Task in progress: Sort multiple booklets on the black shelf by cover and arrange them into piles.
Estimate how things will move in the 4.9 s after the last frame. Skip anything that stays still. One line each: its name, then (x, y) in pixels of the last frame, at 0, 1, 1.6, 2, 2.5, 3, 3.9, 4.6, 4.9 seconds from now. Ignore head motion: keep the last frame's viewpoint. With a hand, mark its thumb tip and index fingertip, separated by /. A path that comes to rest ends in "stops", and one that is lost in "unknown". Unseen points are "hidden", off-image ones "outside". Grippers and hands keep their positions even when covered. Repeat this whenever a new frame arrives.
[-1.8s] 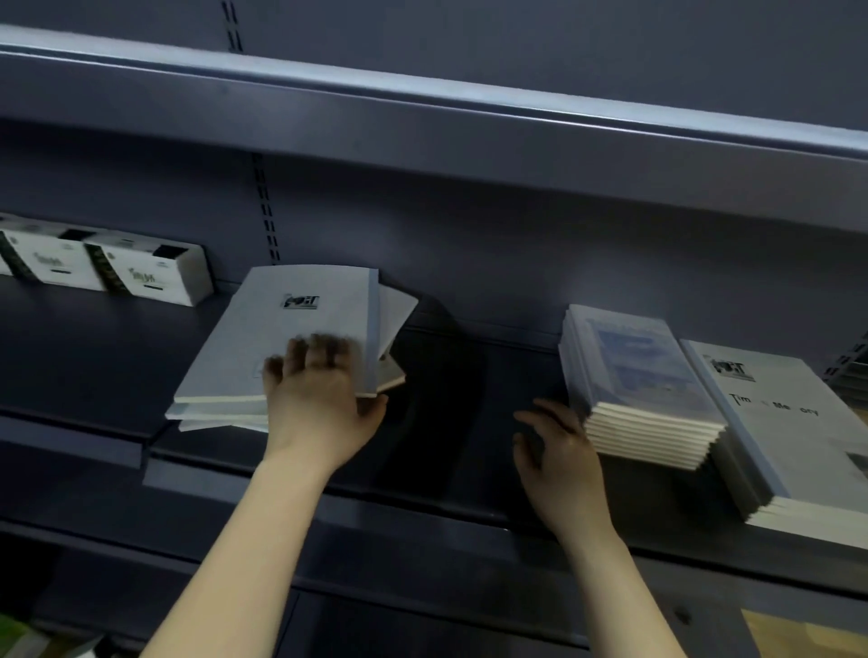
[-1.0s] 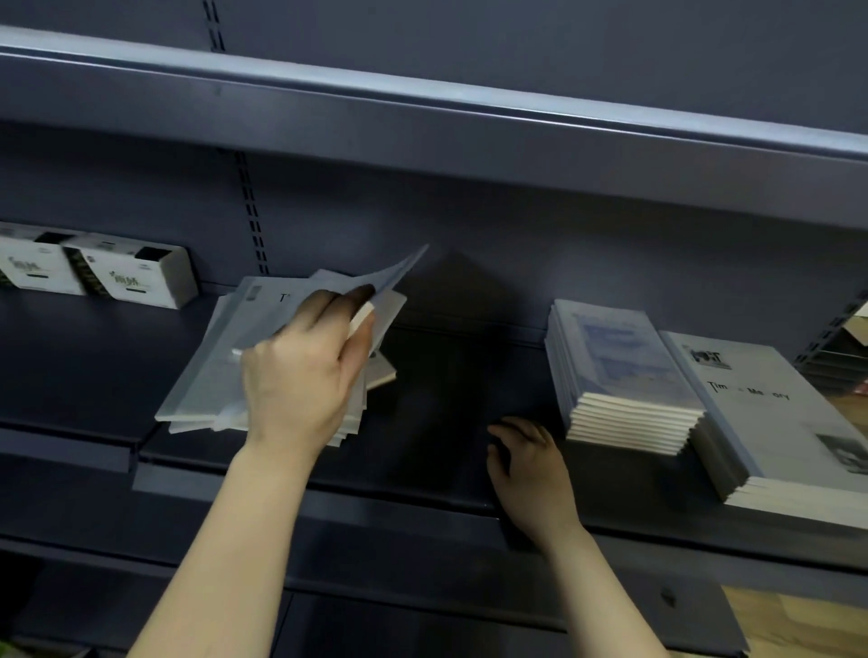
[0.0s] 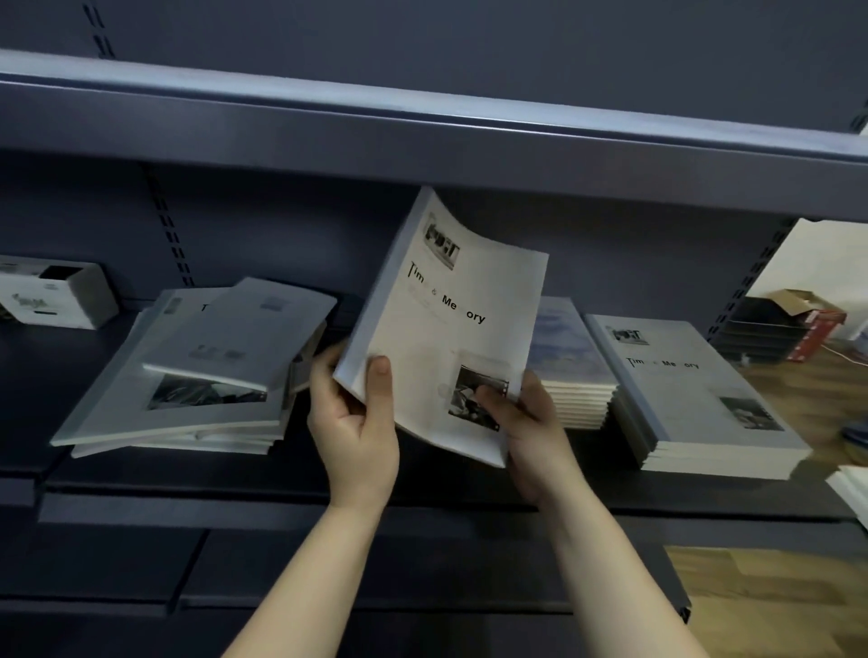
large white Time & Memory booklet with POST logo: (448, 330) (678, 376) (678, 388) (687, 388) (681, 382) (680, 379) (691, 376) stops
small blue 'fine day' booklet with clouds: (244, 332) (244, 332) (244, 332) (244, 332) (244, 332) (244, 332) (244, 332) (262, 340) (299, 298)
left hand: (378, 356)/(361, 338) (471, 430)/(459, 415) (468, 430)/(459, 419) (470, 427)/(460, 416) (468, 429)/(457, 417) (471, 428)/(464, 416) (398, 390)/(396, 370) (300, 389)/(278, 373) (277, 304)/(266, 343)
right hand: (478, 392)/(482, 357) (733, 408)/(728, 393) (757, 415)/(755, 410) (730, 467)/(742, 414) (722, 458)/(737, 413) (723, 450)/(742, 408) (598, 402)/(582, 381) (457, 430)/(444, 417) (439, 425)/(430, 414)

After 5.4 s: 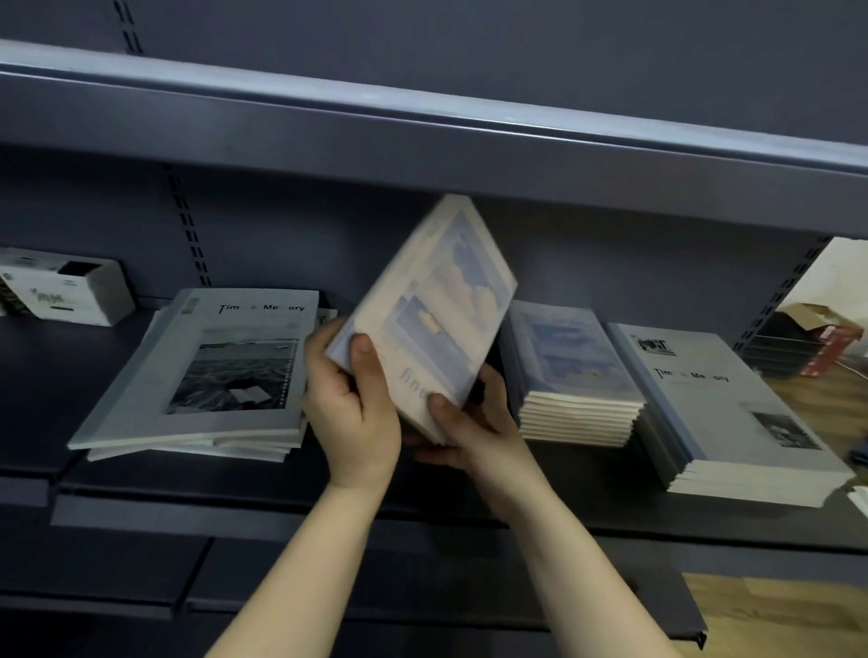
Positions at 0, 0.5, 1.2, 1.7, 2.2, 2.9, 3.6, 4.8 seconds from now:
small blue 'fine day' booklet with clouds: (427, 315) (515, 303) (581, 355) (577, 357) (574, 349) stops
large Time & Memory booklet with sea photo: (217, 366) (217, 366) (217, 366) (217, 366) (217, 366) (217, 366) (207, 360) (332, 385)
left hand: (358, 337)/(354, 323) (453, 384)/(445, 370) (453, 439)/(458, 431) (451, 442)/(456, 432) (449, 444)/(456, 433) (422, 426)/(429, 402) (295, 383)/(280, 383) (432, 412)/(431, 424)
right hand: (429, 399)/(455, 358) (545, 367)/(570, 330) (622, 381)/(643, 374) (601, 396)/(623, 393) (598, 402)/(617, 384) (580, 402)/(577, 383) (459, 442)/(447, 437) (413, 370)/(378, 369)

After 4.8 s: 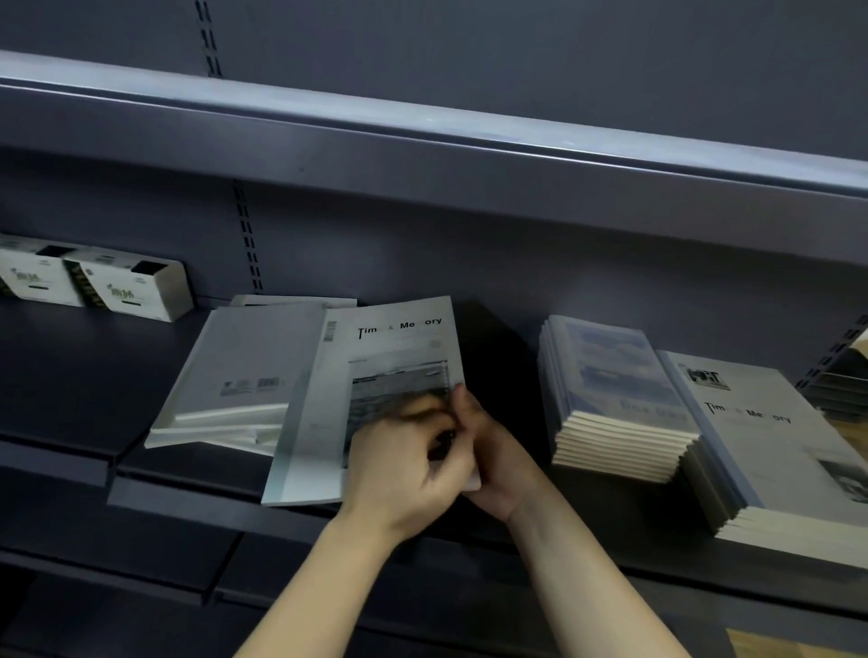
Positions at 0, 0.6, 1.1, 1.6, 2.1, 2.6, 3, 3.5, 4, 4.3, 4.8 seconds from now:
large Time & Memory booklet with sea photo: (373, 396) (459, 366) (665, 377) (792, 436) (792, 450) (774, 432) (767, 432) (788, 436) stops
small booklet with purple-pink sunset cover: (248, 360) (248, 360) (248, 360) (248, 360) (248, 360) (248, 360) (248, 360) (248, 360) (248, 360) (263, 356) (292, 374)
left hand: (470, 431)/(466, 442) (425, 409)/(415, 376) (509, 442)/(502, 409) (563, 469)/(533, 427) (567, 470)/(537, 425) (565, 469)/(535, 426) (566, 469)/(535, 425) (525, 460)/(509, 423) (350, 395)/(317, 361) (361, 398)/(297, 369) (356, 429)/(316, 418)
right hand: (451, 386)/(416, 382) (511, 400)/(514, 372) (734, 418)/(741, 391) outside outside (866, 481)/outside outside/(859, 467) (792, 442)/(779, 424) (560, 438)/(550, 436) (518, 456)/(505, 448) (498, 465)/(486, 456)

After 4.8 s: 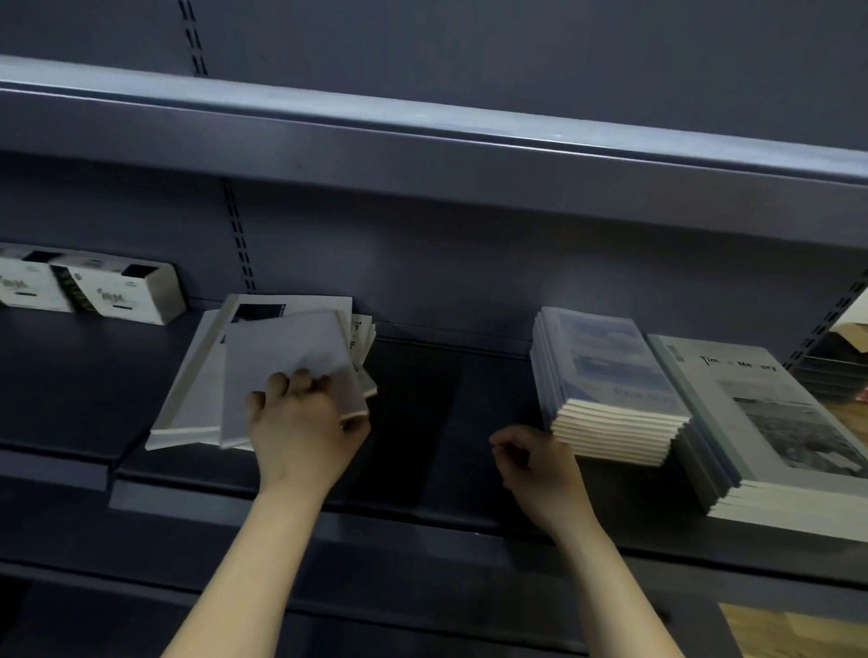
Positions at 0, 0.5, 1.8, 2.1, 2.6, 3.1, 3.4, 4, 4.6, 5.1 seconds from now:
small booklet with purple-pink sunset cover: (289, 373) (364, 344) (609, 341) (617, 353) (606, 366) (602, 361) (610, 362) (612, 357) stops
large Time & Memory booklet with two dark photos: (210, 369) (210, 369) (210, 369) (210, 369) (210, 369) (210, 369) (210, 369) (210, 369) (210, 369) (260, 359)
left hand: (357, 424)/(316, 415) (376, 370)/(357, 401) (477, 441)/(471, 408) (475, 449)/(465, 409) (473, 449)/(462, 409) (473, 452)/(462, 412) (472, 450)/(461, 411) (476, 453)/(464, 414) (381, 411)/(370, 366) (335, 380)/(321, 378)
right hand: (498, 454)/(485, 446) (491, 454)/(482, 450) (643, 377)/(655, 349) (646, 383)/(657, 372) (639, 384)/(655, 385) (650, 389)/(648, 387) (618, 419)/(639, 389) (613, 409)/(635, 380) (560, 416)/(553, 410) (499, 442)/(489, 434)

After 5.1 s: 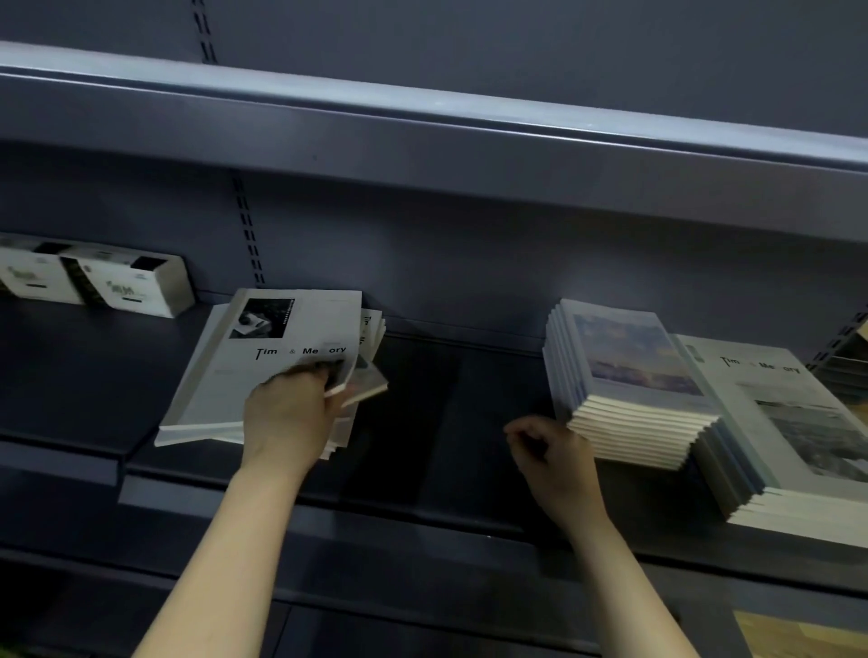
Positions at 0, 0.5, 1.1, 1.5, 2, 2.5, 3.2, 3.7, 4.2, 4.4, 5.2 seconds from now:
large Time & Memory booklet with two dark photos: (269, 355) (373, 384) (500, 372) (611, 349) (815, 368) (864, 436) (816, 432) (822, 431) (812, 423) stops
left hand: (345, 378)/(331, 376) (446, 388)/(442, 397) (537, 448)/(519, 423) (502, 414)/(490, 386) (524, 427)/(521, 404) (531, 439)/(525, 412) (531, 437)/(524, 410) (530, 437)/(523, 411) stops
right hand: (511, 443)/(502, 434) (501, 389)/(457, 406) (535, 386)/(534, 337) (652, 358)/(650, 314) outside outside outside (862, 527)/(858, 465) (849, 509)/(844, 448) (847, 508)/(845, 448) (838, 524)/(840, 454)

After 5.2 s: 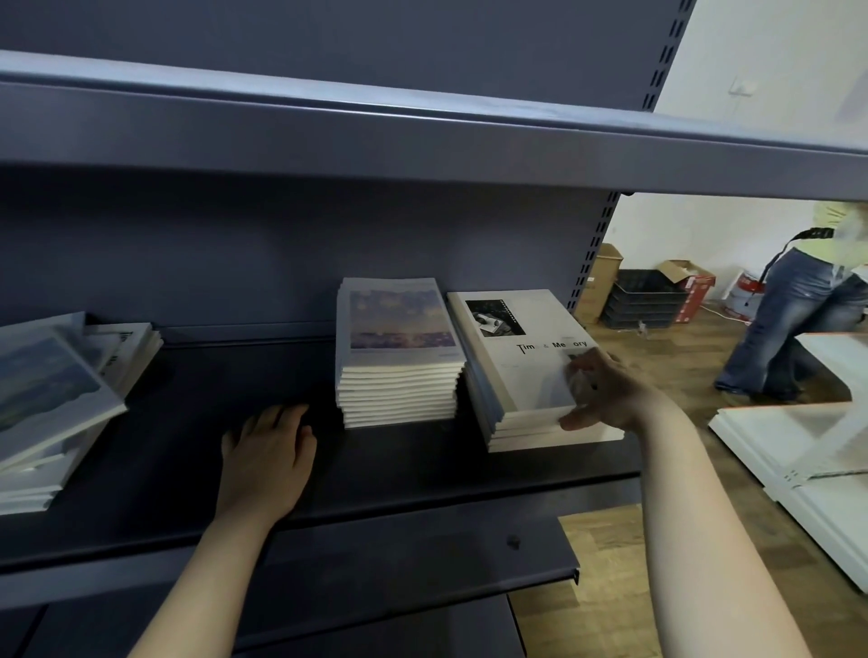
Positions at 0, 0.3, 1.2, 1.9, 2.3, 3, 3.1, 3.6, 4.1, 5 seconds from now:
small booklet with blue and yellow lantern cover: (35, 393) (35, 393) outside (31, 392) (189, 360) (306, 339) (323, 336) (403, 320) (402, 322) (396, 315)
left hand: (304, 426)/(304, 403) (303, 426)/(303, 402) (111, 425)/(73, 379) (50, 419)/(45, 402) (164, 393)/(173, 381) (228, 402)/(232, 369) (207, 389)/(213, 355) (250, 436)/(252, 409) (254, 440)/(255, 411) (255, 444)/(255, 414)
right hand: (564, 428)/(568, 370) (562, 428)/(574, 364) (334, 405)/(314, 398) (259, 438)/(254, 446) (275, 354)/(228, 383) (315, 356)/(327, 327) (334, 351)/(348, 327) (423, 333)/(415, 315) (437, 323)/(440, 309) (400, 365)/(428, 338)

